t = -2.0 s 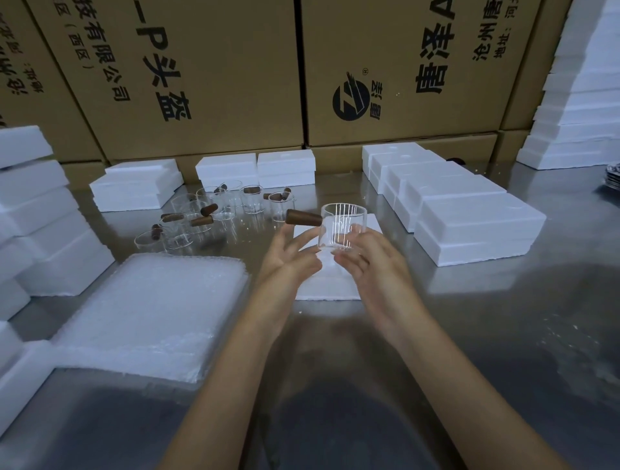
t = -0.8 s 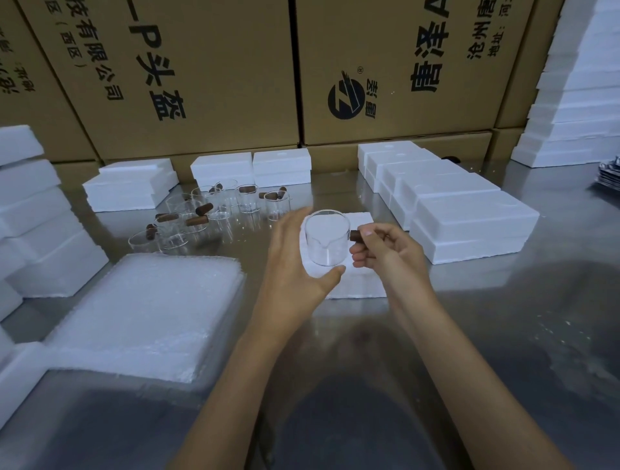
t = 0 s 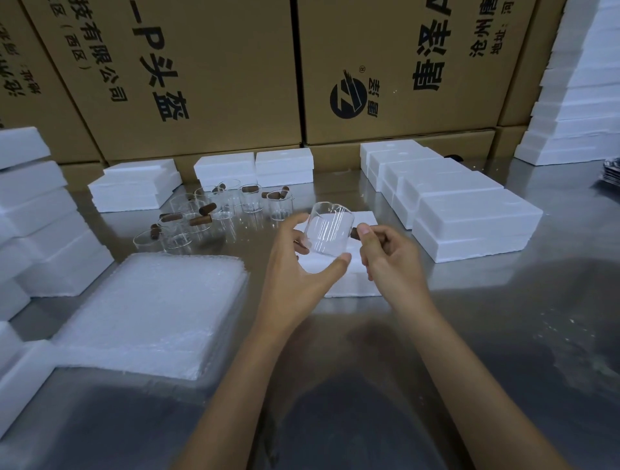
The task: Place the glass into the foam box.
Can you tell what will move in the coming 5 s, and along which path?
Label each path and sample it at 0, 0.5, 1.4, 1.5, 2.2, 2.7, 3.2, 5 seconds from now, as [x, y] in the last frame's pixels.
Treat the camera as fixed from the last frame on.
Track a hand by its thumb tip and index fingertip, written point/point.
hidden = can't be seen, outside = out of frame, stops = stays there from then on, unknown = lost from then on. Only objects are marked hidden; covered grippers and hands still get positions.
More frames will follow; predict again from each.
glass cup with wooden handle: [328, 228] [328, 226] [336, 218] [322, 211] [297, 262] [305, 238] [304, 250] [324, 249]
bubble wrap bag: [153, 312] [153, 312] [213, 277] [232, 280] [265, 277] [276, 272] [289, 268] [355, 263]
left hand: [345, 255]/[315, 216] [337, 256]/[311, 214] [230, 252]/[235, 253] [252, 254]/[258, 254] [261, 232]/[272, 239] [279, 239]/[292, 235] [289, 225]/[299, 228] [302, 214]/[311, 212]
right hand: [363, 225]/[354, 234] [352, 230]/[340, 254] [356, 233]/[349, 246] [344, 231]/[334, 243] [317, 269]/[323, 276] [327, 246]/[316, 259] [322, 260]/[324, 267] [346, 280]/[341, 273]

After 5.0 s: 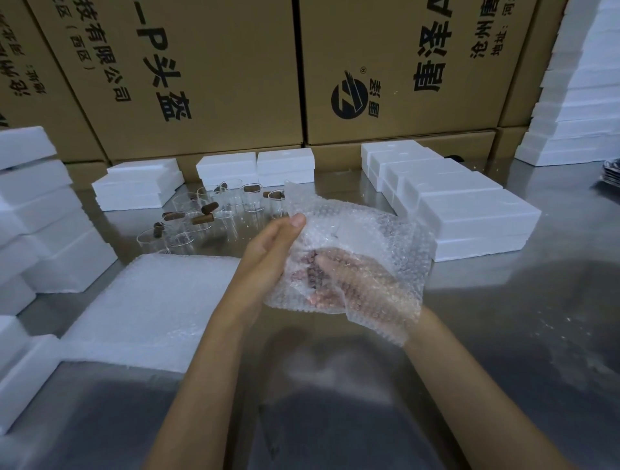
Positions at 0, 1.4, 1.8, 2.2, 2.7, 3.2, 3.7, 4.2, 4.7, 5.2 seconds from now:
glass cup with wooden handle: [325, 247] [334, 285] [329, 295] [330, 296] [324, 296] [328, 297] [330, 296] [329, 298] [333, 293] [312, 244]
bubble wrap bag: [354, 260] [340, 258] [331, 263] [334, 271] [324, 288] [328, 294] [336, 292] [329, 297] [340, 289] [322, 243]
left hand: [303, 212]/[312, 210] [338, 310]/[327, 278] [336, 284]/[332, 265] [335, 281]/[330, 269] [317, 273]/[317, 261] [316, 275]/[326, 292] [320, 272]/[333, 270] [329, 276]/[335, 277] [347, 306]/[325, 267] [317, 254]/[290, 216]
right hand: [346, 278]/[341, 271] [349, 274]/[347, 270] [343, 280]/[346, 272] [356, 243]/[341, 247] [336, 278]/[347, 296] [342, 277]/[354, 296] [371, 252]/[352, 263] [341, 278]/[334, 294] [374, 262]/[375, 276] [347, 256]/[350, 225]

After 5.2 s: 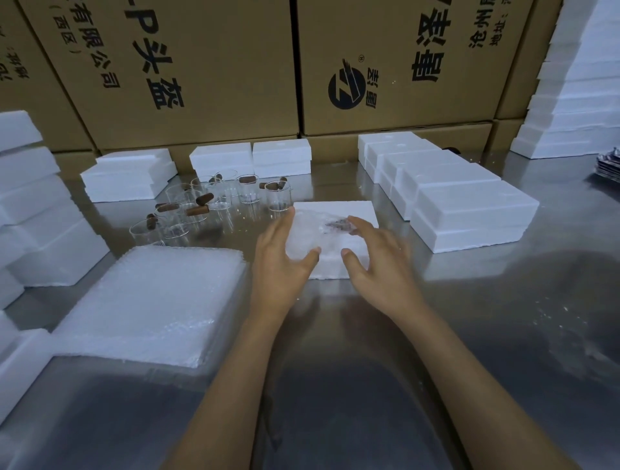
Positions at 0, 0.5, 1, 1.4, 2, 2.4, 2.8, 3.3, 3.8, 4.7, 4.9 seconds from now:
glass cup with wooden handle: [312, 235] [314, 247] [314, 248] [314, 247] [318, 247] [318, 247] hidden hidden hidden hidden hidden
bubble wrap bag: [322, 235] [320, 247] [325, 248] [327, 246] [329, 247] [329, 247] hidden hidden hidden hidden hidden
white foam box lid: [334, 210] [334, 210] [334, 210] [335, 213] [335, 203] [335, 201] [335, 232] [334, 239] stops
left hand: [316, 245]/[289, 207] [317, 255]/[296, 221] [313, 259]/[302, 220] [325, 249]/[298, 213] [273, 213]/[292, 211] [258, 190]/[266, 183] [290, 221]/[282, 205] [290, 234]/[289, 218] [291, 232]/[292, 219] [287, 228]/[294, 216] [287, 228]/[294, 215]
right hand: [347, 247]/[350, 216] [343, 252]/[350, 231] [347, 253]/[349, 234] [355, 243]/[364, 219] [383, 216]/[375, 207] [409, 204]/[401, 202] [387, 222]/[394, 216] [385, 226]/[388, 224] stops

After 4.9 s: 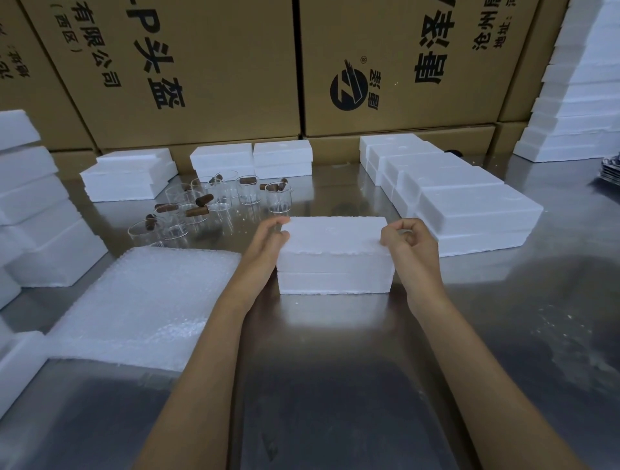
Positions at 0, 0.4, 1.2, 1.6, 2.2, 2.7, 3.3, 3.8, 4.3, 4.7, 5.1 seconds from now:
white foam box base: [335, 281] [335, 281] [335, 281] [339, 285] [345, 300] [431, 336] [565, 306] [551, 293] stops
white foam box lid: [334, 243] [334, 243] [335, 244] [336, 243] [339, 251] [419, 276] [551, 262] [556, 253] stops
white foam box base: [480, 240] [480, 240] [480, 240] [480, 240] [480, 240] [480, 240] [480, 240] [480, 240] [464, 238] [413, 255] [341, 289]
white foam box lid: [480, 207] [480, 207] [480, 207] [480, 207] [480, 207] [480, 207] [480, 207] [480, 207] [472, 211] [412, 223] [352, 258]
left hand: [286, 231]/[294, 218] [285, 235]/[291, 223] [287, 234]/[293, 221] [284, 234]/[291, 219] [300, 247]/[290, 227] [387, 274]/[378, 260] [427, 258]/[432, 250] [429, 249]/[429, 233] [434, 226]/[423, 216] [363, 222]/[357, 228] [294, 240]/[287, 254]
right hand: [386, 231]/[387, 229] [385, 231]/[386, 227] [384, 231]/[387, 227] [386, 232]/[387, 234] [389, 242]/[387, 251] [476, 259]/[475, 239] [465, 282]/[466, 247] [493, 196]/[505, 193] [469, 193]/[500, 206] [410, 205]/[442, 213] [361, 230]/[399, 254]

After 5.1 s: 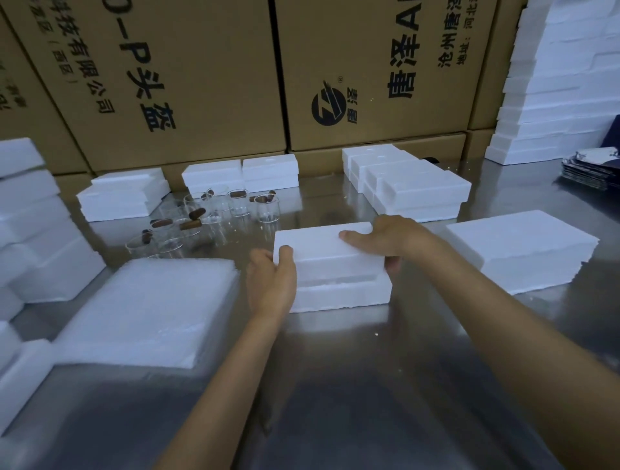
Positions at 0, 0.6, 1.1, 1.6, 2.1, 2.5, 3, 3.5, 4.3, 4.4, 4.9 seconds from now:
white foam box lid: [327, 250] [315, 225] [301, 225] stops
glass cup with wooden handle: [266, 208] [266, 208] [269, 206] [278, 192] [303, 222] [301, 237] [324, 214] [322, 224] [306, 227] [307, 227] [310, 240]
left hand: [282, 243]/[276, 257] [285, 240]/[280, 257] [277, 212]/[269, 198] [286, 188]/[276, 192] [301, 217]/[287, 212] [296, 230]/[285, 223] [296, 239]/[281, 221] [322, 253]/[302, 212] [314, 246]/[283, 202] [311, 249]/[293, 209] [304, 255]/[294, 212]
right hand: [342, 231]/[378, 251] [339, 229]/[354, 236] [389, 220]/[381, 231] [390, 216]/[381, 221] [338, 221]/[345, 210] [287, 250]/[302, 216] [321, 219]/[327, 211] [333, 220]/[311, 224] [306, 239]/[303, 230] [310, 236]/[299, 232] [335, 223]/[329, 235]

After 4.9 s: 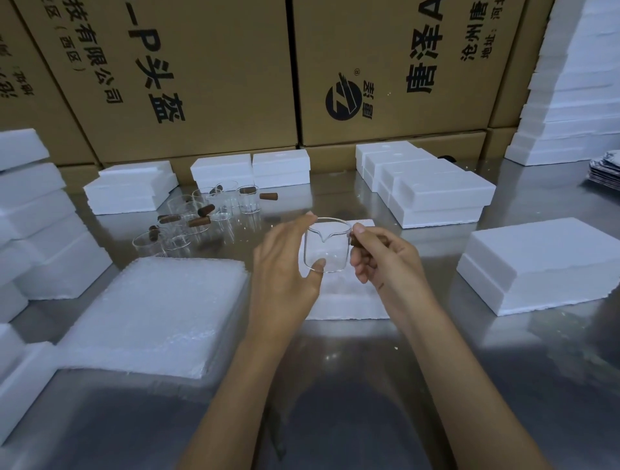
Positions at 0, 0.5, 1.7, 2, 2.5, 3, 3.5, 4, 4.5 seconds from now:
glass cup with wooden handle: [327, 245] [319, 241] [325, 225] [336, 218] [353, 217] [311, 218] [302, 252] [335, 230] [318, 237]
bubble wrap bag: [153, 315] [153, 315] [153, 315] [153, 315] [159, 304] [277, 264] [273, 249] [341, 225] [338, 251]
left hand: [319, 260]/[311, 214] [327, 257]/[301, 217] [334, 260]/[308, 211] [243, 255]/[245, 234] [201, 290]/[193, 299] [277, 255]/[286, 257] [288, 230]/[297, 235] [354, 263]/[358, 270] [277, 231]/[274, 202]
right hand: [355, 228]/[348, 241] [350, 239]/[343, 239] [351, 237]/[339, 250] [358, 238]/[347, 245] [374, 236]/[362, 239] [335, 239]/[321, 249] [321, 263]/[322, 270] [346, 250]/[330, 243] [346, 266]/[336, 263]

